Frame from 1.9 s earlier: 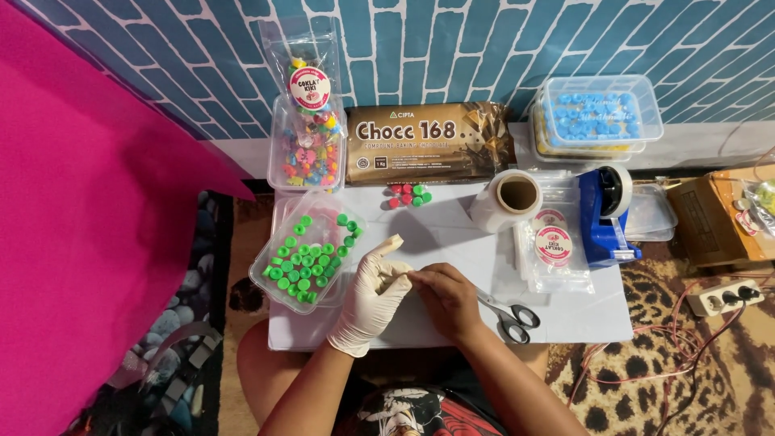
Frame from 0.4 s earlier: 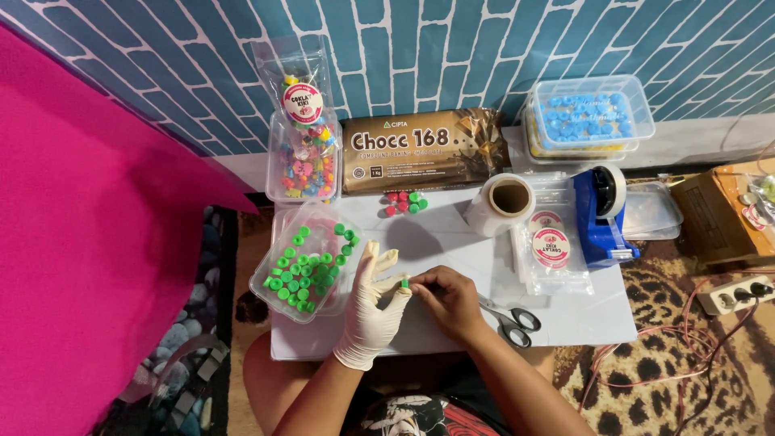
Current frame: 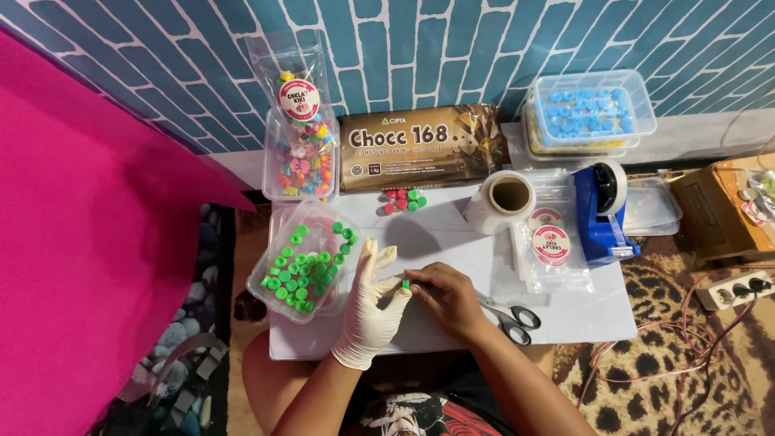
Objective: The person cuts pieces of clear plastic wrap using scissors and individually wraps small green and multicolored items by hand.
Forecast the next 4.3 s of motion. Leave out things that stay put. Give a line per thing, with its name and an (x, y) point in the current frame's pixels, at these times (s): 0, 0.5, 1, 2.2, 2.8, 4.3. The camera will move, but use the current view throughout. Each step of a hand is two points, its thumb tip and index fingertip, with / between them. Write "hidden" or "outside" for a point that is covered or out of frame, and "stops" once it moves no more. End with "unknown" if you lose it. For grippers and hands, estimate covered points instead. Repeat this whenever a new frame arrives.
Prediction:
small green cap-shaped item: (406, 285) (408, 283) (406, 284) hidden (428, 317) (419, 301)
left hand: (407, 286)/(366, 249) (409, 285)/(367, 240) (411, 283)/(385, 253) (416, 302)/(418, 319) (429, 326)/(424, 301) (415, 306)/(418, 290)
right hand: (411, 285)/(407, 269) (414, 285)/(413, 278) (415, 282)/(416, 286) (428, 307)/(428, 309) (433, 314)/(435, 324) (426, 310)/(424, 316)

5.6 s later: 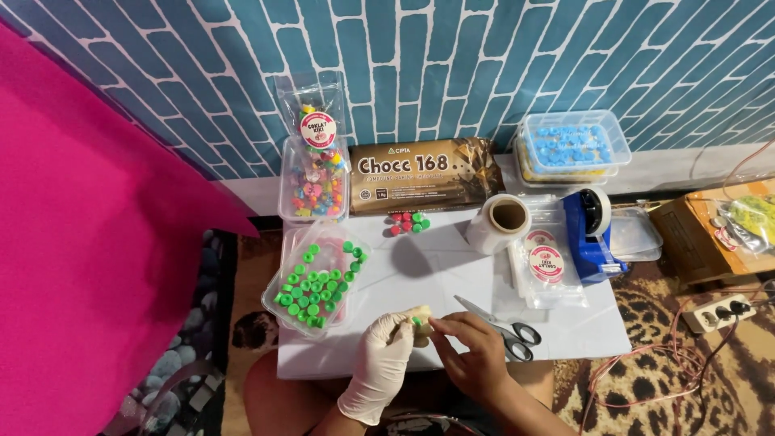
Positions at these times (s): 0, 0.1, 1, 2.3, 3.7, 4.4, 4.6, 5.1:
small green cap-shaped item: (418, 321) (415, 323) (444, 317) (429, 321) hidden (436, 317) stops
left hand: (411, 323)/(423, 311) (415, 326)/(415, 301) (417, 330)/(418, 305) (418, 318)/(433, 325) (419, 309)/(428, 318) (423, 314)/(437, 316) stops
right hand: (435, 332)/(429, 321) (427, 330)/(423, 316) (447, 317)/(442, 318) (606, 251)/(602, 259) (622, 277)/(642, 281) (622, 269)/(632, 285) (621, 269)/(619, 276) (622, 273)/(618, 276)

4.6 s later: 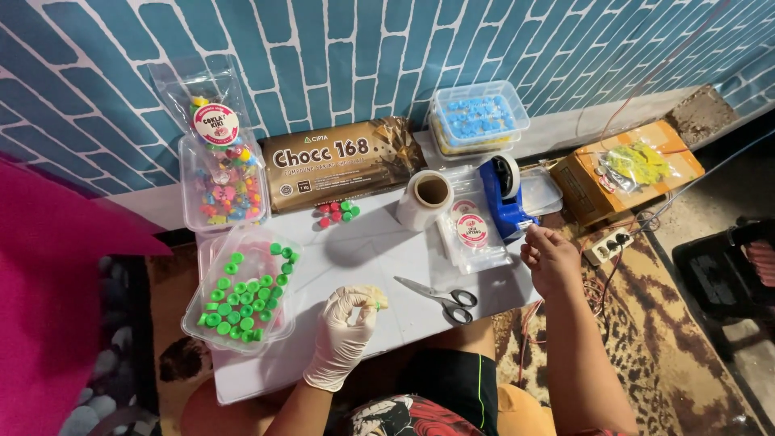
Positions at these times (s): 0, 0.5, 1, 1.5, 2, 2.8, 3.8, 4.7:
small green cap-shaped item: (377, 305) (379, 306) (379, 308) hidden hidden hidden (408, 316) (418, 315)
left hand: (364, 305)/(379, 304) (366, 307)/(379, 306) (366, 304)/(381, 308) (364, 308)/(381, 307) (365, 309)/(380, 307) (361, 298)/(374, 300) (400, 321)/(409, 315) (415, 319)/(415, 307)
right hand: (533, 226)/(532, 232) (534, 229)/(531, 233) (528, 221)/(528, 222) (532, 224)/(543, 235) (534, 230)/(534, 229) (534, 252)/(553, 255) (422, 325)/(457, 325) (421, 318)/(457, 313)

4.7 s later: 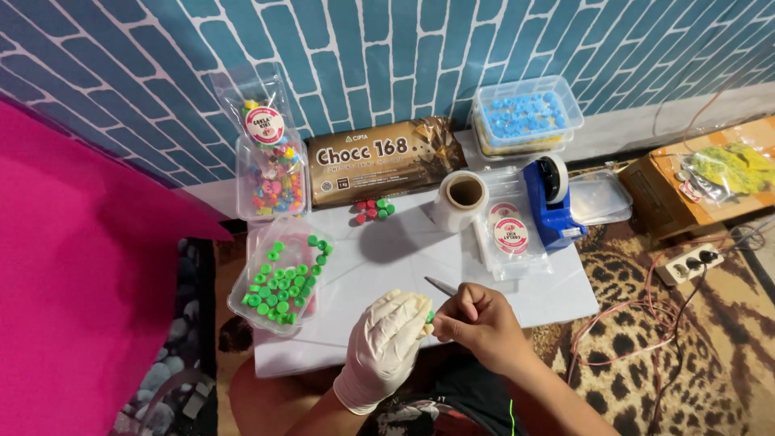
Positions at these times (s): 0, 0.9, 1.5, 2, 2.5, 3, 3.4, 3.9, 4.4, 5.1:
small green cap-shaped item: (430, 316) (423, 324) (414, 310) (418, 278) (404, 245) (392, 217) (395, 208) stops
roll of clear plastic wrap: (458, 201) (458, 201) (458, 201) (458, 201) (458, 201) (458, 201) (458, 201) (458, 201) (458, 206) (409, 306)
left hand: (426, 320)/(425, 307) (425, 329)/(422, 327) (402, 336)/(423, 310) (364, 315)/(379, 311) (357, 310)/(374, 302) (363, 313)/(378, 301) (368, 316)/(383, 303) (371, 320)/(389, 306) (368, 320)/(385, 307) (404, 322)/(343, 259)
right hand: (436, 320)/(475, 319) (429, 329)/(447, 322) (423, 309)/(419, 295) (417, 279)/(418, 287) (393, 231)/(396, 240) (404, 218)/(402, 212) (396, 226)/(394, 215) (425, 247)/(411, 236) (459, 227)/(466, 213) (440, 313)/(451, 306)

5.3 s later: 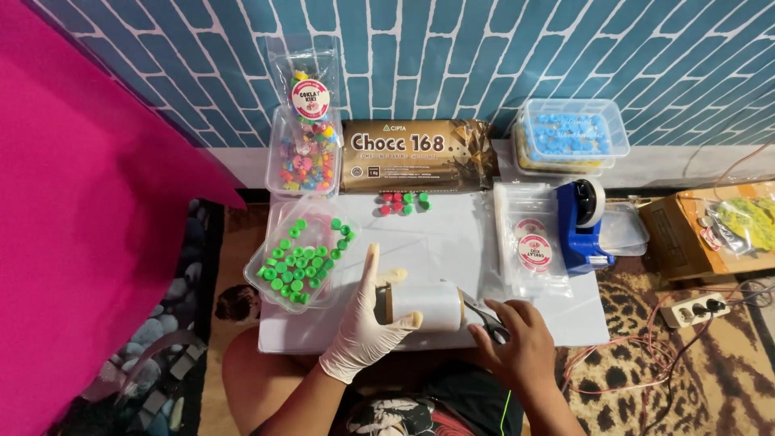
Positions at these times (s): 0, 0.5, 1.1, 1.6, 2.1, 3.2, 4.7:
roll of clear plastic wrap: (424, 306) (419, 309) (417, 312) (419, 322) stops
black-handled scissors: (488, 315) (487, 292) (488, 299) (488, 299) (488, 299) hidden (496, 302)
left hand: (421, 318)/(368, 248) (415, 320)/(369, 250) (422, 328)/(377, 254) (404, 288)/(406, 297) (417, 302)/(406, 286) (408, 288)/(405, 249) (418, 319)/(426, 282)
right hand: (473, 326)/(489, 302) (486, 296)/(485, 287) (423, 292)/(423, 291) (423, 294)/(421, 292) (424, 285)/(424, 292) (423, 274)/(423, 276) (508, 326)/(518, 313)

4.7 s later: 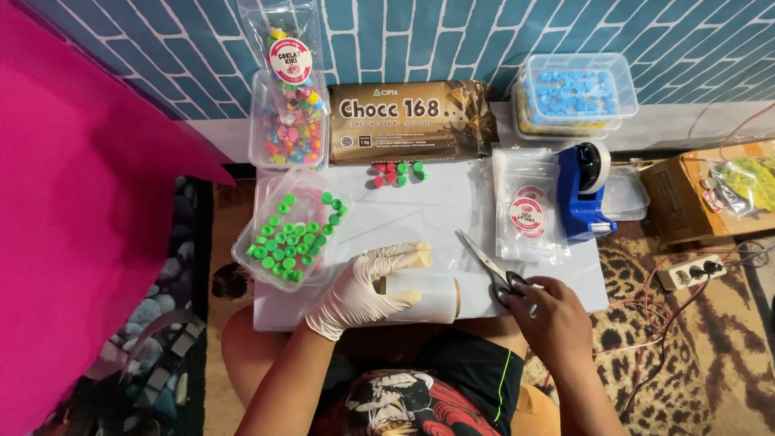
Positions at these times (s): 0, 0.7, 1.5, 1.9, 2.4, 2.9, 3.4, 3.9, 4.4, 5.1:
roll of clear plastic wrap: (419, 298) (418, 295) (418, 297) (420, 295) (419, 295) (419, 296) (417, 295) (416, 301) (420, 297) (460, 219)
black-handled scissors: (496, 274) (538, 299) (485, 283) (488, 284) (473, 280) (470, 278) (469, 278) (448, 281) (510, 287) hidden
left hand: (417, 295)/(424, 257) (419, 294)/(425, 255) (429, 300)/(427, 254) (425, 299)/(424, 253) (426, 300)/(423, 254) (425, 299)/(422, 250) (425, 298)/(423, 250) (423, 303)/(419, 246) (416, 291)/(408, 237) (387, 281)/(376, 229)
right hand: (508, 297)/(518, 284) (547, 337)/(555, 321) (506, 314)/(529, 293) (512, 305)/(528, 293) (490, 303)/(506, 287) (490, 303)/(507, 291) (490, 300)/(505, 289) (476, 294)/(490, 289) (519, 311)/(545, 318) (458, 243)/(470, 233)

